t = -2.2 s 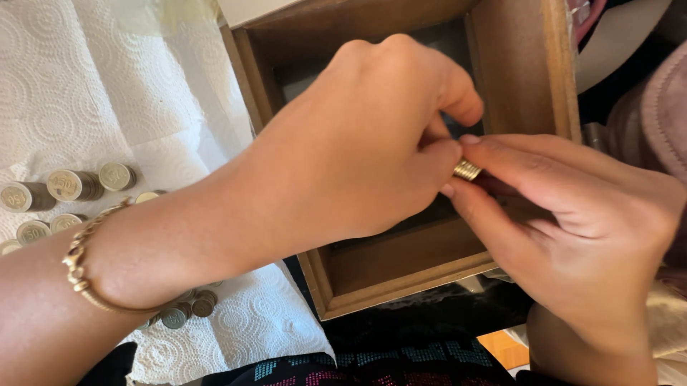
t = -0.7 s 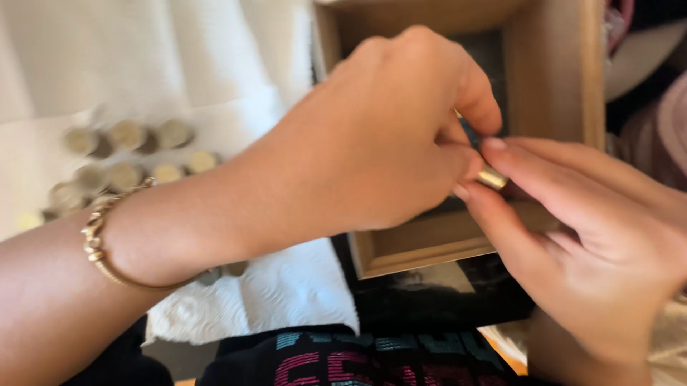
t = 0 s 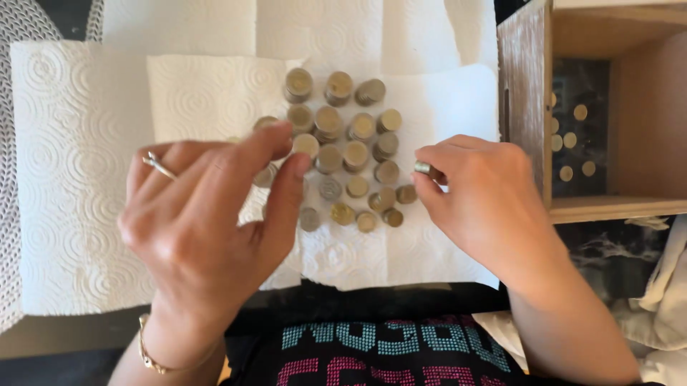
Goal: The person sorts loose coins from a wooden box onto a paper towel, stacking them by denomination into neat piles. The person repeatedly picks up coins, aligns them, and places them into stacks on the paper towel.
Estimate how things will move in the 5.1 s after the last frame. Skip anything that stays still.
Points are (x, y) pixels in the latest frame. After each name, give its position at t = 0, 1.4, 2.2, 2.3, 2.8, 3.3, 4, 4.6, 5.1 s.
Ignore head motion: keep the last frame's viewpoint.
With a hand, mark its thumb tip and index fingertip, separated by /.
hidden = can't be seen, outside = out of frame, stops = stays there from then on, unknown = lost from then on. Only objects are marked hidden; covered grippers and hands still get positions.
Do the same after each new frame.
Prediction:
small stack of brass coins: (427, 170) hidden (408, 146) (408, 146) hidden hidden hidden hidden hidden
left hand: (293, 138)/(285, 130) (312, 196)/(291, 89) (362, 230)/(389, 173) (378, 231)/(394, 164) (522, 250)/(547, 166) (676, 109)/(674, 110) (559, 123)/(569, 112) (629, 105)/(619, 113) (560, 93)/(546, 108)
right hand: (423, 178)/(421, 162) (391, 214)/(404, 145) (371, 224)/(366, 172) (368, 225)/(363, 175) (492, 203)/(497, 174) (667, 146)/(665, 146) (652, 144)/(646, 121) (622, 161)/(612, 157) (625, 152)/(621, 147)

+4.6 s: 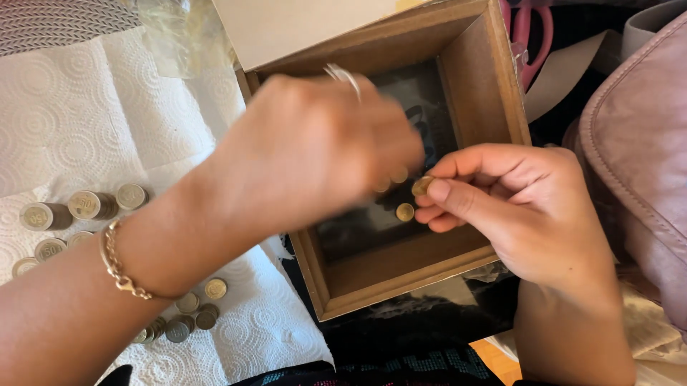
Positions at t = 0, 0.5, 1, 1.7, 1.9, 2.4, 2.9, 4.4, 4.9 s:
small stack of brass coins: (423, 187) (421, 175) (425, 177) (433, 165) (426, 168) (420, 166) (420, 184) (435, 177) (447, 173)
left hand: (386, 139)/(374, 156) (356, 118)/(346, 142) (404, 177)/(417, 152) (369, 151)/(358, 167) (387, 168)/(392, 162) (394, 161)/(396, 168) (397, 179)/(403, 177) (409, 165)/(418, 157) (425, 176)/(440, 156)
right hand: (434, 195)/(426, 189) (432, 184)/(428, 177) (434, 181)/(430, 173) (442, 169)/(442, 153) (439, 176)/(439, 159) (427, 184)/(429, 165) (433, 199)/(431, 167) (430, 196)/(445, 165) (439, 181)/(448, 154)

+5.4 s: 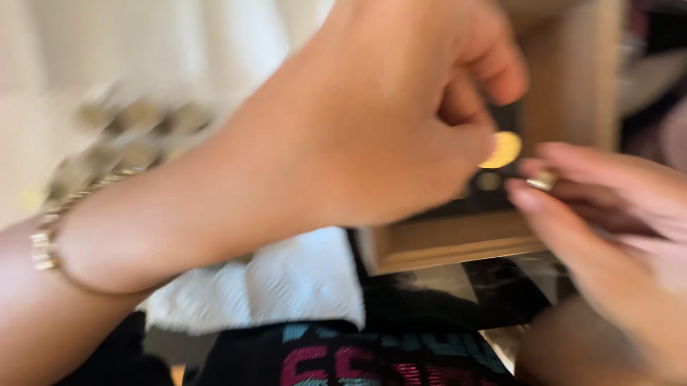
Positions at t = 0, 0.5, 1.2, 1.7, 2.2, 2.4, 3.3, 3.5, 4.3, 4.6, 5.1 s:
small stack of brass coins: (541, 180) (261, 271) (229, 230) (232, 239) stops
shiny gold coin: (499, 149) (26, 266) (4, 248) (111, 222) hidden hidden hidden hidden hidden hidden hidden
left hand: (431, 140)/(450, 119) (22, 282)/outside (3, 262)/outside (86, 244)/(58, 209) unknown
right hand: (525, 207)/(563, 143) (256, 282)/(250, 262) (216, 249)/(219, 218) (506, 225)/(545, 197) (505, 166)/(516, 146) (506, 166)/(513, 158) (513, 156)/(518, 154) (509, 169)/(508, 167) (483, 187)/(492, 180) (471, 210)/(472, 205) (477, 215)/(484, 214)

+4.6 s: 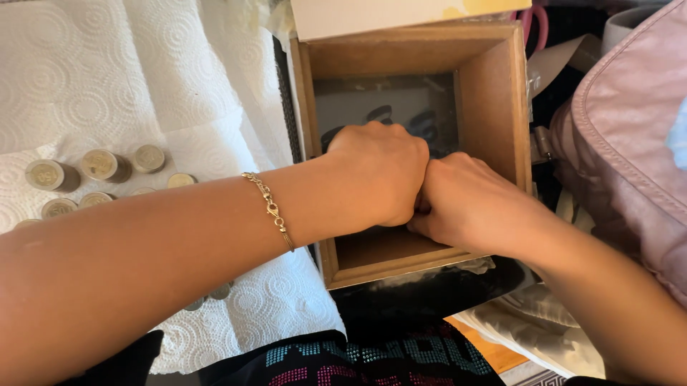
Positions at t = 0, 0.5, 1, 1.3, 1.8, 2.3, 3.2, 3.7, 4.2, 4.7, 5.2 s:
shiny gold coin: hidden hidden (430, 190) (409, 191) (364, 193) (303, 195) (55, 331) (62, 318) (57, 310) (38, 318) (33, 320)
left hand: (393, 197)/(384, 189) (405, 212)/(403, 208) (413, 187)/(399, 198) (396, 273)/(398, 271) (418, 267)/(415, 262) (306, 200)/(298, 206) (81, 342)/(106, 351) (83, 326)/(110, 325) (77, 322)/(108, 332) (59, 330)/(87, 339) (52, 331)/(83, 338)
right hand: (424, 224)/(425, 220) (429, 228)/(436, 227) (463, 186)/(451, 167) (439, 230)/(427, 226) (426, 240)/(410, 236) (360, 195)/(363, 163) (150, 324)/(127, 308) (180, 287)/(161, 269) (195, 275)/(190, 270) (203, 283)/(196, 270) (192, 283)/(189, 266)

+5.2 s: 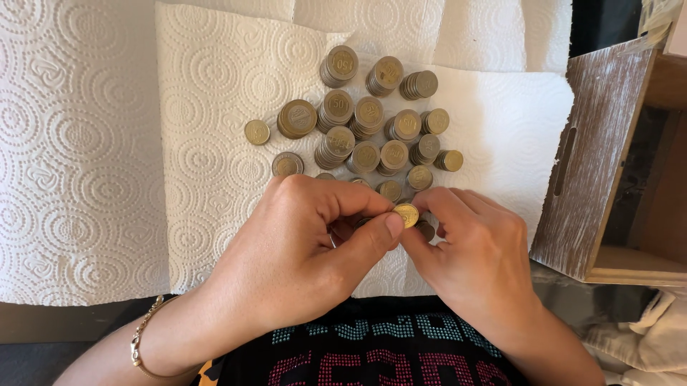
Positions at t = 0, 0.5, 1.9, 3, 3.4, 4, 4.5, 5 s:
small dark bronze coin: hidden (430, 206) (465, 233) (455, 166) (453, 168) (446, 209) (436, 209) (441, 207)
left hand: (392, 231)/(395, 246) (390, 233)/(393, 247) (394, 262)/(415, 217) (330, 201)/(342, 179) (334, 205)/(347, 184) (338, 210)/(348, 188) (336, 212)/(347, 189) (331, 213)/(347, 193)
right hand: (408, 225)/(419, 208) (423, 238)/(435, 221) (479, 244)/(469, 237) (474, 169)/(469, 171) (449, 189)/(462, 156) (445, 227)/(452, 200) (438, 233)/(441, 205) (458, 237)/(467, 197)

